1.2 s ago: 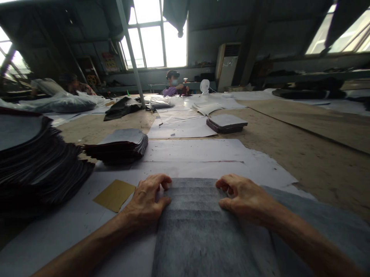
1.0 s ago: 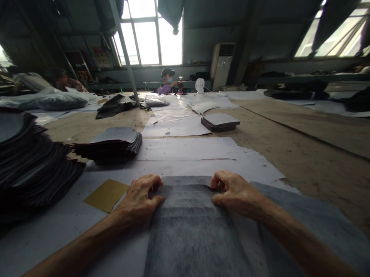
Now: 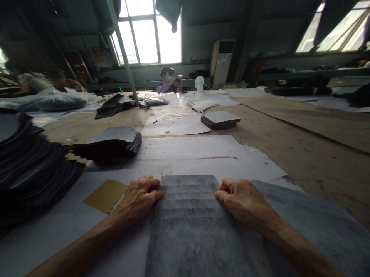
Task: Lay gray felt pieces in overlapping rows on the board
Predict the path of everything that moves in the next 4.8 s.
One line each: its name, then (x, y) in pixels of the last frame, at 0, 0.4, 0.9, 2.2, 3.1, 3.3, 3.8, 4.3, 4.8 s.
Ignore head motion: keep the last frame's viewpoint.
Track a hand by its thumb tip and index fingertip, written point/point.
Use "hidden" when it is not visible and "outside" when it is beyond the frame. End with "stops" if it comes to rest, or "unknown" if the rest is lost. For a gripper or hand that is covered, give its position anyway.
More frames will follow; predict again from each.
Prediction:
left hand: (161, 189)/(155, 197) (162, 190)/(156, 198) (164, 189)/(165, 176) (165, 186)/(157, 192) (164, 189)/(158, 195) (164, 188)/(158, 195) (163, 189)/(155, 196) stops
right hand: (220, 192)/(223, 199) (222, 193)/(222, 199) (214, 191)/(207, 177) (222, 196)/(228, 201) (224, 198)/(229, 203) (224, 200)/(230, 204) (224, 201)/(231, 203) (225, 203)/(230, 205) (228, 202)/(230, 204)

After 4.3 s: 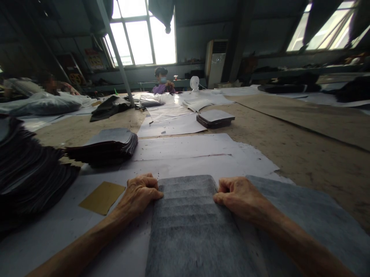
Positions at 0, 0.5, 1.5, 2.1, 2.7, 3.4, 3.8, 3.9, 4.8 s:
overlapping stack of gray felt pieces: (192, 226) (193, 226) (194, 224) (185, 218) stops
left hand: (161, 190)/(152, 197) (162, 190)/(150, 197) (162, 188)/(155, 197) (185, 246)/(184, 194) (167, 192)/(164, 186) (164, 182)/(161, 191) (158, 176)/(157, 173) (151, 178)/(152, 163) (209, 197)/(205, 181)
right hand: (220, 198)/(225, 200) (223, 198)/(224, 199) (222, 193)/(222, 199) (189, 241)/(199, 200) (190, 238)/(197, 198) unknown

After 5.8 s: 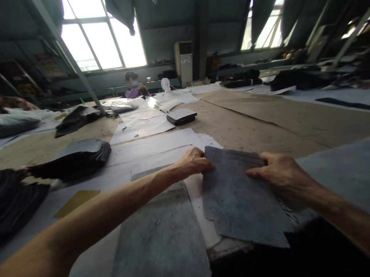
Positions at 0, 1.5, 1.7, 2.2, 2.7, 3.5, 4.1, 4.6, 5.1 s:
overlapping stack of gray felt pieces: (159, 223) (159, 223) (159, 223) (159, 223) (159, 223) (159, 223) (159, 223) (159, 223) (154, 196)
gray felt piece with notched corners: (240, 196) (154, 256) (155, 255) (155, 252) (136, 223) stops
left hand: (212, 167)/(208, 167) (129, 238)/(124, 251) (129, 239)/(124, 252) unknown
right hand: (246, 169)/(251, 168) (188, 225)/(196, 229) (188, 223)/(194, 227) (188, 225)/(193, 223) (189, 225)/(185, 202) (195, 226)/(185, 189) (173, 172)/(175, 157) (166, 171)/(167, 159) (168, 171)/(176, 172)

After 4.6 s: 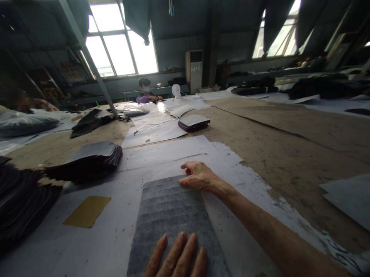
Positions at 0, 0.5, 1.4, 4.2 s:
gray felt piece with notched corners: (149, 246) (149, 246) (186, 263) hidden
right hand: (181, 182)/(181, 169) (185, 183)/(193, 184) (197, 212)/(197, 223) unknown

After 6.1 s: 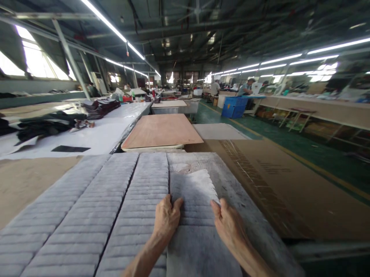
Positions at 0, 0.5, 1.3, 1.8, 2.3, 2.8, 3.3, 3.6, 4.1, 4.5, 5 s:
overlapping stack of gray felt pieces: (194, 206) (189, 172) (185, 166) (185, 166) (184, 166) (184, 167) (184, 166) (182, 167) (183, 166) (185, 162) (185, 162)
gray felt piece with notched corners: (198, 252) (202, 188) (194, 174) (193, 173) (193, 172) (193, 171) (194, 170) (192, 174) (196, 175) (195, 169) (195, 169)
left hand: (178, 198)/(176, 206) (178, 168)/(175, 173) (175, 162)/(171, 165) (175, 162)/(171, 165) (175, 163)/(172, 165) (174, 162)/(170, 164) (170, 160)/(169, 160) (159, 164)/(158, 158) (188, 183)/(179, 168) (188, 184)/(180, 169) (186, 182)/(180, 169)
right hand: (214, 200)/(215, 209) (203, 169)/(205, 173) (193, 161)/(196, 164) (194, 161)/(197, 164) (192, 162)/(195, 163) (192, 163)/(195, 164) (191, 163)/(194, 164) (191, 163)/(194, 164) (192, 163)/(194, 164) (192, 176)/(191, 166) (189, 183)/(187, 173)

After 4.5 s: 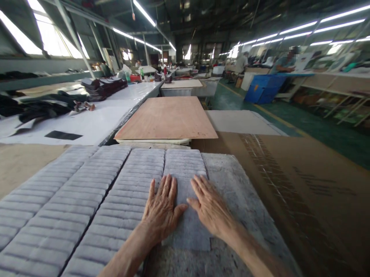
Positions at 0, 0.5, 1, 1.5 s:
left hand: (184, 207)/(177, 181) (182, 203)/(177, 181) (187, 198)/(182, 176) (187, 199)/(183, 176)
right hand: (192, 194)/(194, 177) (186, 209)/(187, 188) (188, 204)/(191, 184) (196, 192)/(196, 178)

